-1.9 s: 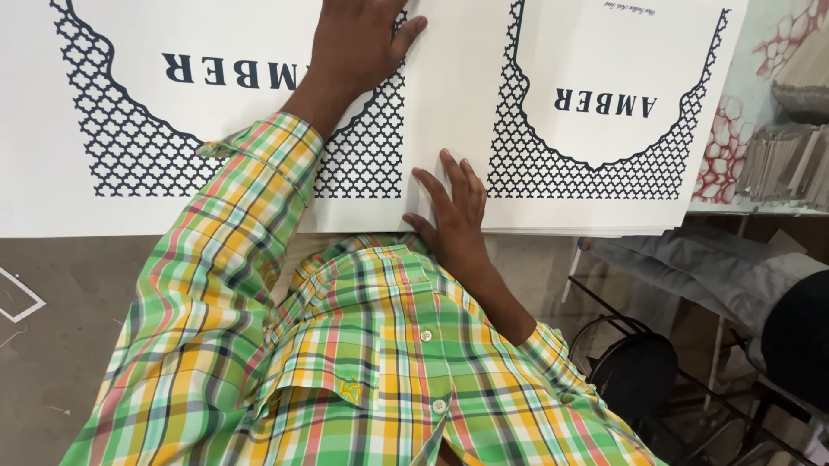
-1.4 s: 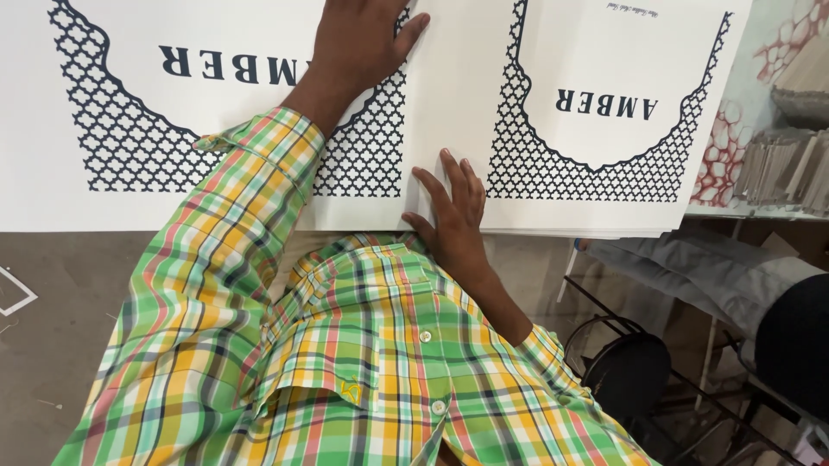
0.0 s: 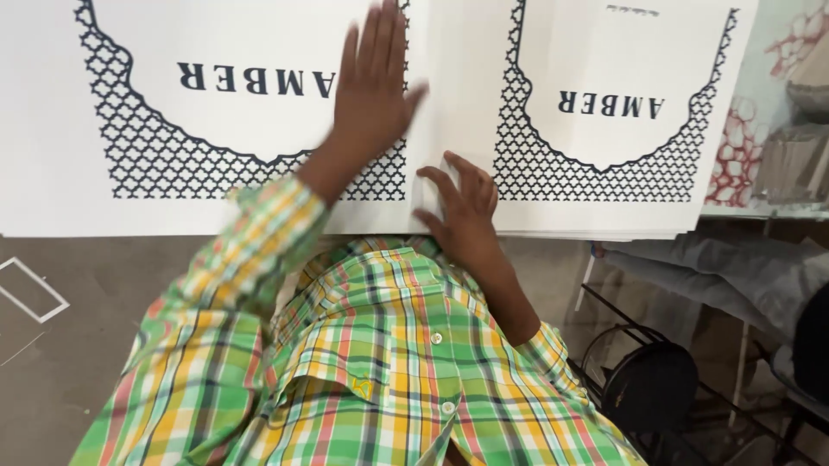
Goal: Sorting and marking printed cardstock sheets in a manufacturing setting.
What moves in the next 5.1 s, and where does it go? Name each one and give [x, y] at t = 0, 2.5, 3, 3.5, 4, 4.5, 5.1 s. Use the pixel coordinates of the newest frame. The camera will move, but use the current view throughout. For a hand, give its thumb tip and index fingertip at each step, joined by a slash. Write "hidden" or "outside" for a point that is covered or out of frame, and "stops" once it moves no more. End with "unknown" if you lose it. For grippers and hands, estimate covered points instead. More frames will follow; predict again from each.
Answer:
white AMBER printed cardstock sheet: hidden hidden [267, 75] [198, 70] [196, 53] stops
right hand: [419, 215]/[420, 175] [417, 237]/[429, 171] [508, 150]/[492, 132] [426, 143]/[447, 105] [417, 149]/[449, 105] [414, 152]/[446, 103] [424, 155]/[446, 110]

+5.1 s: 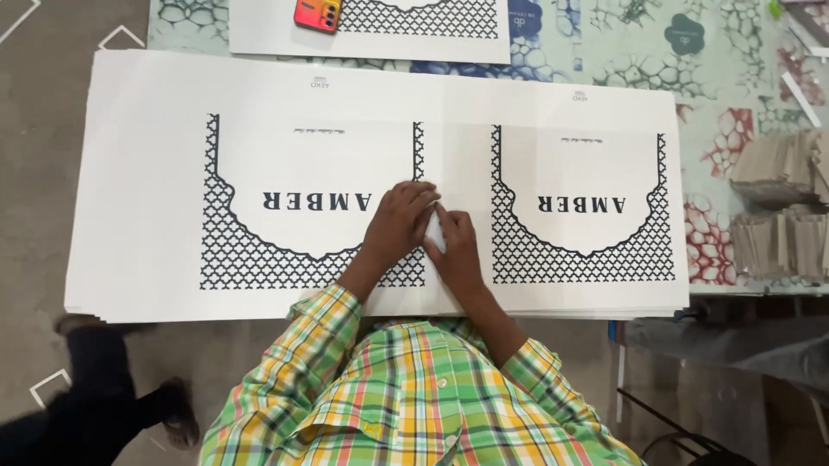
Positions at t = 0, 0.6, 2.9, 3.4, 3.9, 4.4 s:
white AMBER printed cardstock sheet: [373, 26] [373, 26] hidden [608, 149] [560, 173] [555, 185]
left hand: [427, 212]/[434, 196] [420, 197]/[421, 179] [402, 128]/[405, 116] [421, 147]/[419, 115] [417, 142]/[413, 113] [411, 139]/[406, 105]

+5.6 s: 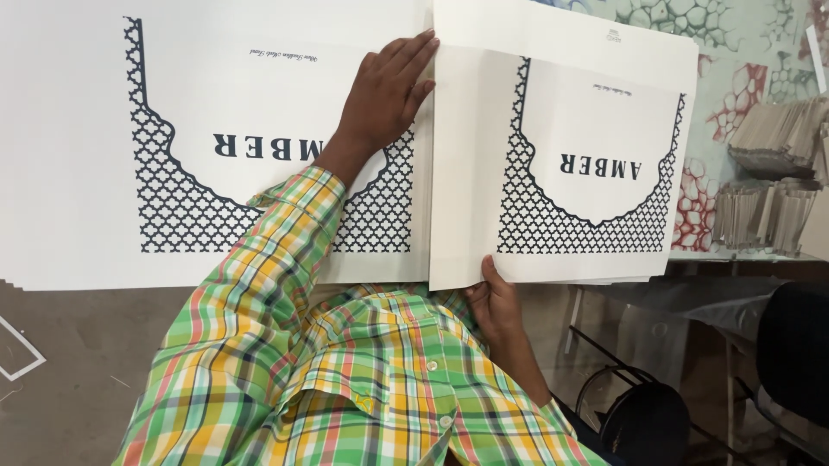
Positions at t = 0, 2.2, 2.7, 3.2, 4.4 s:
left hand: [433, 83]/[435, 40] [431, 81]/[419, 60] [429, 77]/[409, 69] [424, 75]/[414, 59] [429, 105]/[414, 47]
right hand: [490, 257]/[480, 251] [487, 272]/[473, 289] [424, 257]/[430, 228] [423, 258]/[425, 219] [427, 253]/[430, 220]

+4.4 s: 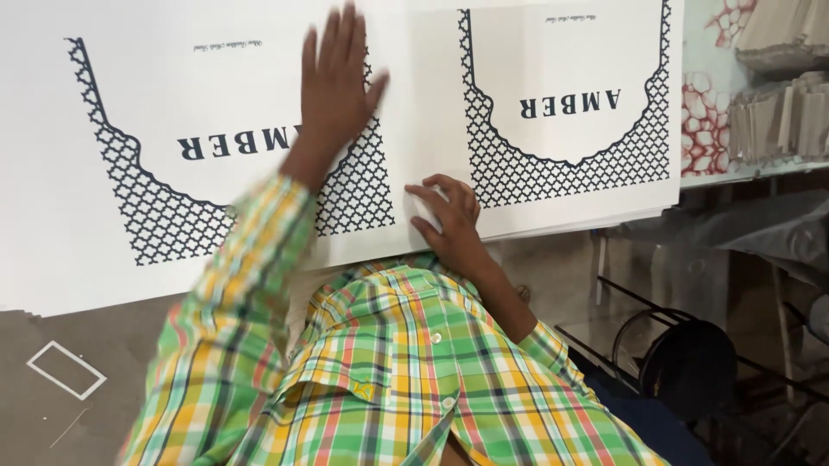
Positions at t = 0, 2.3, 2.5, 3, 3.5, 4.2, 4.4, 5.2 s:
white AMBER printed cardstock sheet: hidden outside [233, 49] [213, 146] [211, 139] [215, 154] stops
left hand: [386, 76]/[357, 18] outside/[3, 26] [159, 212]/[170, 192] [219, 302]/[206, 278] [225, 305]/[205, 278] [414, 155]/[415, 139] stops
right hand: [412, 226]/[408, 192] [413, 190]/[410, 172] [447, 175]/[441, 159] [420, 176]/[430, 140] [419, 175]/[428, 136] [423, 179]/[430, 142] [426, 180]/[422, 148] [425, 179]/[423, 149]

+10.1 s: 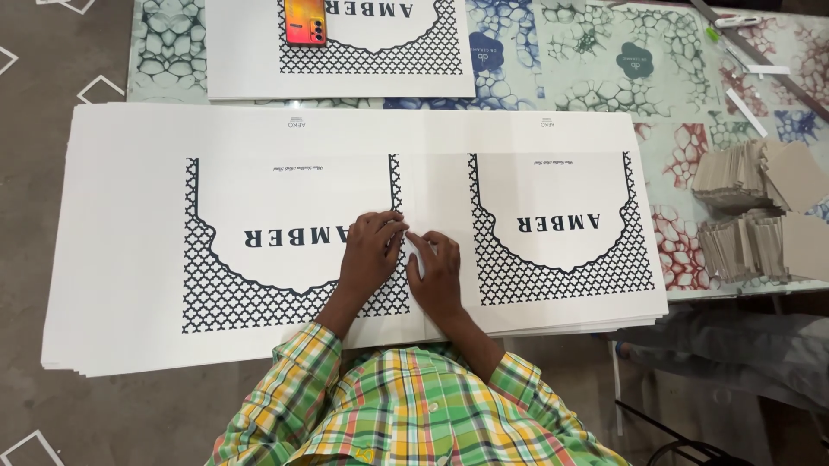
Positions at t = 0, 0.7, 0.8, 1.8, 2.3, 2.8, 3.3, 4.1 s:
white AMBER printed cardstock sheet: [342, 41] [342, 41] [342, 41] [342, 41] [342, 41] [333, 62] [388, 101] [513, 191]
left hand: [400, 237]/[403, 228] [400, 237]/[404, 227] [401, 237]/[404, 228] [400, 207]/[397, 203] [387, 172]/[385, 165] [389, 174]/[377, 167] [379, 173]/[372, 169] [390, 181]/[392, 158]
right hand: [413, 259]/[410, 234] [413, 259]/[410, 235] [413, 259]/[410, 234] [413, 258]/[409, 233] [429, 213]/[428, 200] [413, 60]/[437, 25] unknown

